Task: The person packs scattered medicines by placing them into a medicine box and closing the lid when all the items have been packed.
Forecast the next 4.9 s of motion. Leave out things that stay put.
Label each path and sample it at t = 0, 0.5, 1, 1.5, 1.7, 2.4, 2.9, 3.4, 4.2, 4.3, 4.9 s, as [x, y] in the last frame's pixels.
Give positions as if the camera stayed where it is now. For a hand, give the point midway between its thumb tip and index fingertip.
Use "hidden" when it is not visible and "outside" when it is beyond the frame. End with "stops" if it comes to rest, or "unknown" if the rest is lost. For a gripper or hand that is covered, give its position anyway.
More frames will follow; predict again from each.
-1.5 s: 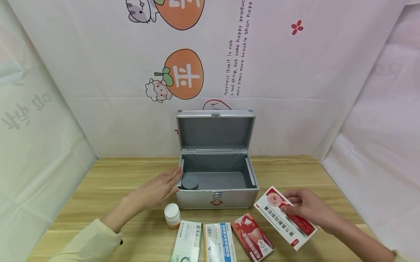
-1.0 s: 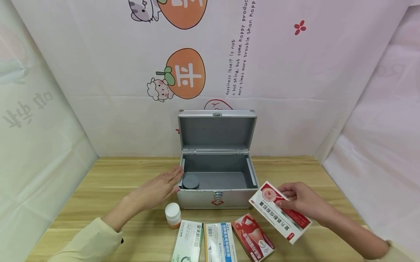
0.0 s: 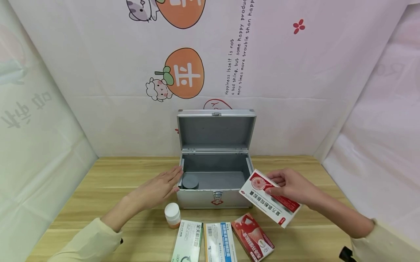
white and red medicine carton: [270, 199] [263, 193] [256, 186] [249, 180] [245, 176] [236, 168] [228, 167] [224, 172] [219, 180] stops
right hand: [268, 189] [261, 184] [252, 177] [245, 171] [243, 168] [234, 161] [225, 162] [222, 168] [218, 176] [217, 176] [216, 180]

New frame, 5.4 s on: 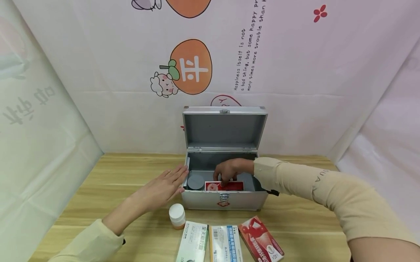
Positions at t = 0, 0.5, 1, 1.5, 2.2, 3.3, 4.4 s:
right hand: [223, 186] [223, 183] [227, 175] [231, 174] [247, 187] [265, 217] [264, 232]

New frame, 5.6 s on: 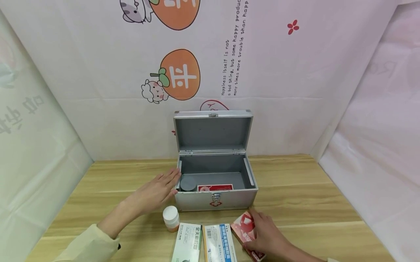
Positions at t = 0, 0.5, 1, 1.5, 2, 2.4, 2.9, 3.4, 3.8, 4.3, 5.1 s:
red medicine carton: [250, 235] [250, 236] [250, 235] [254, 235] [258, 233] [261, 233] [262, 231] [262, 228] [260, 223] [257, 217] [252, 206]
right hand: [249, 227] [251, 224] [253, 221] [256, 223] [261, 222] [263, 222] [264, 218] [265, 215] [262, 209] [258, 204] [253, 193]

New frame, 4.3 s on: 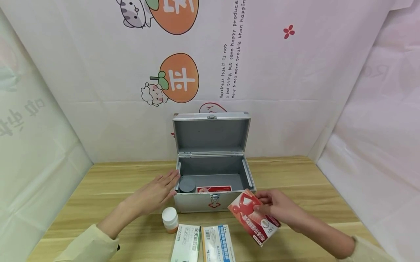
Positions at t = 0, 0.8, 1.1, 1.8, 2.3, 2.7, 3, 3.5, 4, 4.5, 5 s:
red medicine carton: [255, 217] [249, 206] [249, 201] [245, 193] [240, 184] [234, 178] [233, 172] [226, 169] [222, 171] [217, 179] [214, 185]
right hand: [256, 204] [251, 193] [251, 189] [247, 182] [241, 175] [234, 170] [232, 164] [226, 161] [221, 165] [217, 174] [215, 184]

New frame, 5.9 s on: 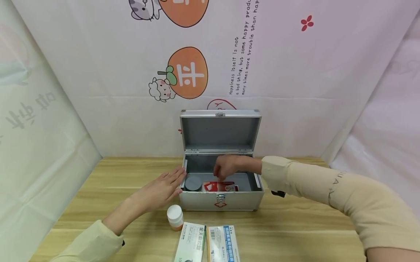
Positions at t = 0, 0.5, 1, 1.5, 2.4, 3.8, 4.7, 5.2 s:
right hand: [220, 178] [224, 178] [232, 191] [238, 210] [238, 230] [233, 238] [232, 239] [232, 234]

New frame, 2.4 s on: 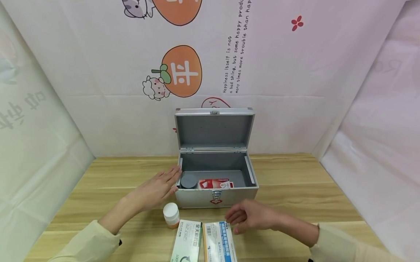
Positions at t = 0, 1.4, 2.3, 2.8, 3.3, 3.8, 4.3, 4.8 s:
white, blue and orange medicine carton: [219, 245] [219, 245] [219, 244] [218, 243] [220, 242] [227, 241] [227, 240] [231, 238]
right hand: [233, 226] [228, 234] [228, 234] [227, 230] [228, 228] [229, 225] [232, 227] [236, 225]

